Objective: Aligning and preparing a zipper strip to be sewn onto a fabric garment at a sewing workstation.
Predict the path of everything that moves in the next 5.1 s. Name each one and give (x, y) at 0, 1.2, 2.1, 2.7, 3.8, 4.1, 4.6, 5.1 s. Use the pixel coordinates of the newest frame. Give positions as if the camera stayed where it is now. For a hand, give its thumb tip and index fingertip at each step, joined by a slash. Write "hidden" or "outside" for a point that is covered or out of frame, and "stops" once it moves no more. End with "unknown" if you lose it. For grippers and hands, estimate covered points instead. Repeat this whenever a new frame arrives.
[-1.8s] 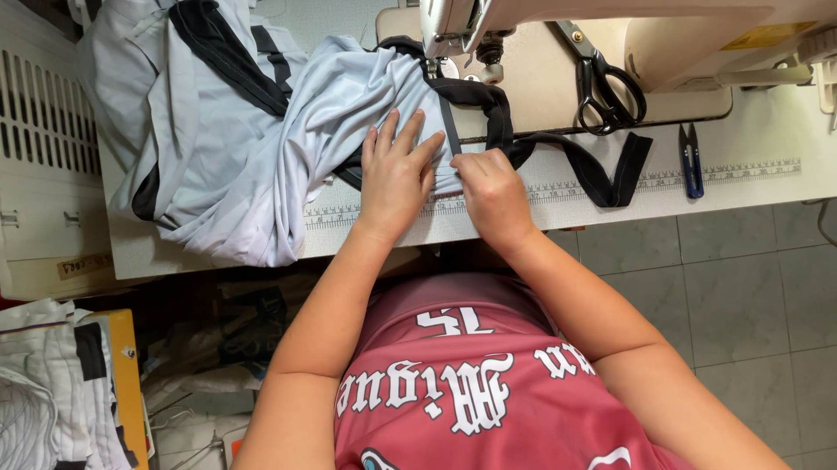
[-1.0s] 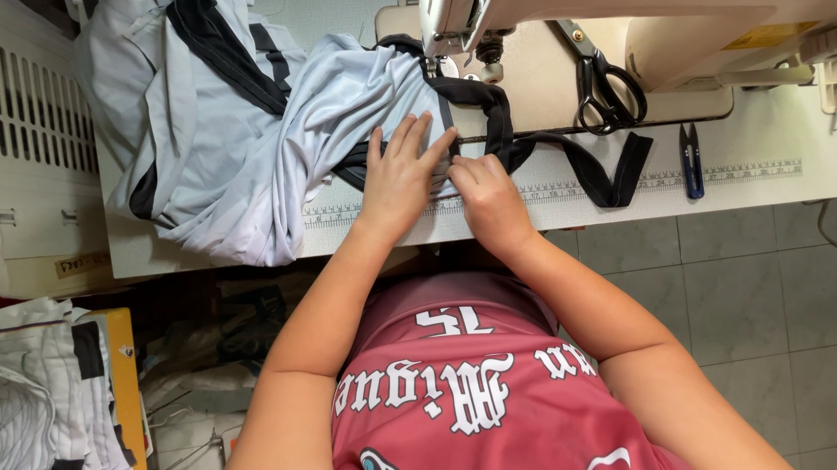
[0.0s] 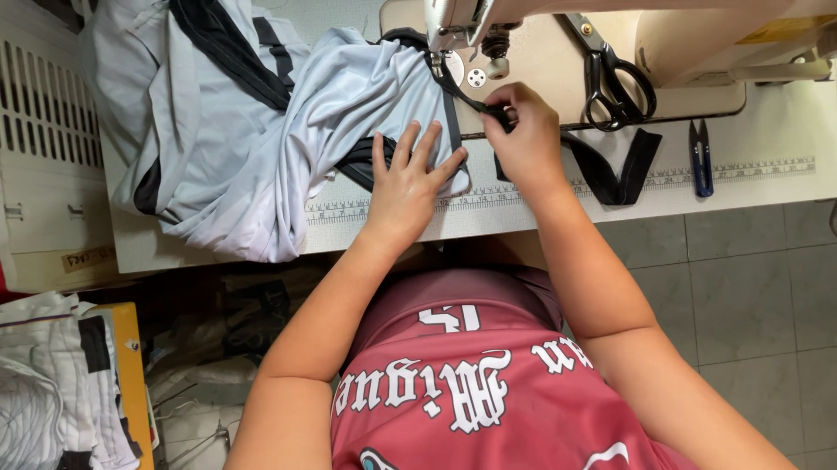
black zipper strip: (504, 124) (469, 143) (525, 169) (528, 174) (524, 174) (524, 174) (518, 177) (517, 174)
left hand: (428, 177)/(462, 152) (439, 182)/(455, 168) (431, 180)/(456, 174) (386, 121)/(395, 77) (442, 134)/(443, 90) (445, 136)/(447, 95) (432, 121)/(427, 69) (432, 116)/(423, 63)
right hand: (487, 114)/(491, 105) (478, 156)/(468, 141) (465, 180)/(456, 151) (465, 182)/(459, 155) (459, 186)/(450, 159) (458, 188)/(450, 158) (446, 195)/(443, 162) (446, 192)/(443, 160)

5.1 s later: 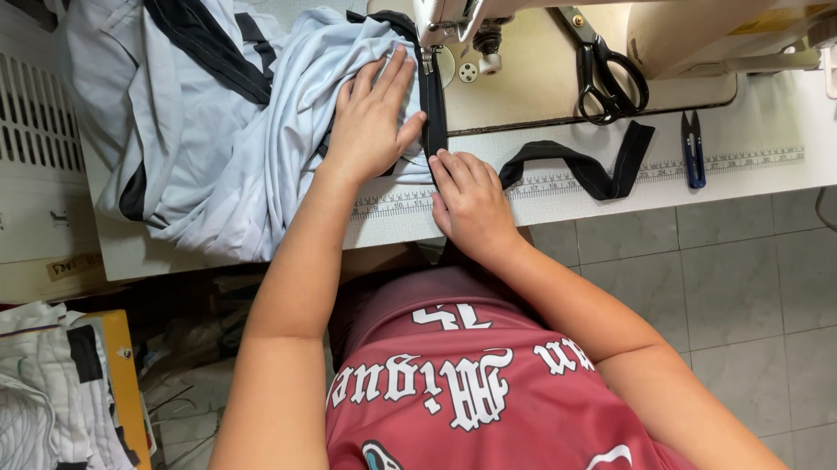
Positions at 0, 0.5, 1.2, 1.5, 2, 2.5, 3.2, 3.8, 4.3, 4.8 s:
light gray garment with black trim: (249, 131) (249, 126) (245, 119) (242, 115) (241, 109) (238, 102) (220, 108) (243, 124) (239, 123) (243, 136)
black zipper strip: (509, 172) (509, 170) (510, 163) (513, 152) (517, 133) (522, 130) (525, 128) (515, 131) stops
left hand: (422, 115)/(411, 61) (413, 113)/(407, 57) (408, 99)/(401, 39) (405, 81)/(390, 19) (395, 46)/outside (386, 11)/outside (359, 59)/(357, 62) (387, 164)/(391, 164) (351, 158)/(350, 173) (382, 193)/(384, 189)
right hand: (438, 192)/(434, 159) (437, 192)/(433, 161) (429, 184)/(430, 142) (427, 163)/(431, 119) (426, 134)/(432, 88) (424, 134)/(434, 85) (430, 131)/(438, 89) (414, 138)/(399, 123) (434, 133)/(412, 129) (415, 165)/(396, 152)

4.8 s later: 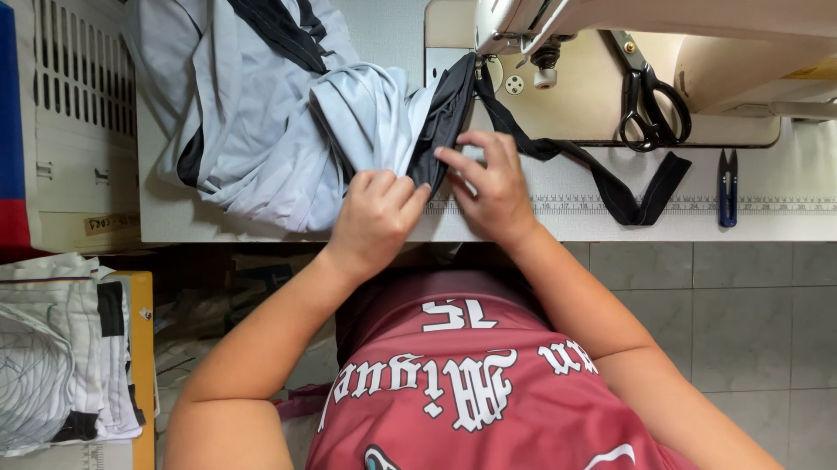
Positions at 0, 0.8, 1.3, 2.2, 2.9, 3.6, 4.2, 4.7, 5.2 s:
light gray garment with black trim: (298, 120) (298, 125) (295, 121) (304, 116) (297, 121) (290, 131) (287, 126) (289, 116) (289, 103)
black zipper strip: (556, 148) (556, 148) (556, 148) (556, 148) (556, 148) (556, 148) (556, 148) (556, 148) (525, 153)
left hand: (423, 191)/(426, 189) (428, 216)/(415, 201) (437, 197)/(421, 183) (454, 134)/(447, 139) (450, 199)/(447, 196) (428, 242)/(434, 216) (419, 164)/(420, 169) (387, 167)/(400, 161) (428, 80)/(448, 49)
right hand: (456, 169)/(440, 154) (481, 163)/(469, 160) (464, 136)/(461, 141) (464, 139)/(462, 145) (456, 134)/(470, 138) (463, 129)/(464, 139) (470, 193)/(444, 186) (473, 193)/(460, 183) (509, 167)/(500, 136)

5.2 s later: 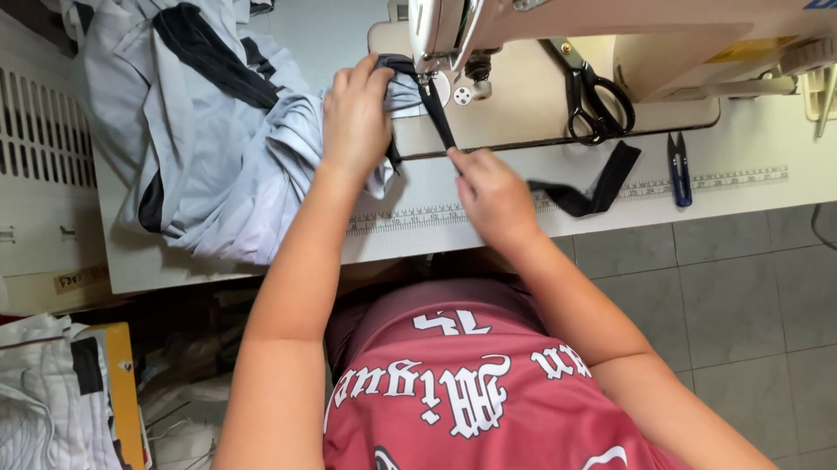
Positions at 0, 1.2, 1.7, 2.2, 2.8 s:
light gray garment with black trim: (242, 144) (238, 129) (229, 131) (204, 139) (202, 146)
black zipper strip: (477, 163) (454, 213) (448, 214) (438, 189) (439, 195)
large black-handled scissors: (586, 85) (586, 85) (586, 85) (586, 85) (591, 132)
left hand: (376, 105)/(390, 74) (432, 107)/(420, 53) (417, 114)/(403, 51) (364, 123)/(348, 61) (340, 96)/(338, 95)

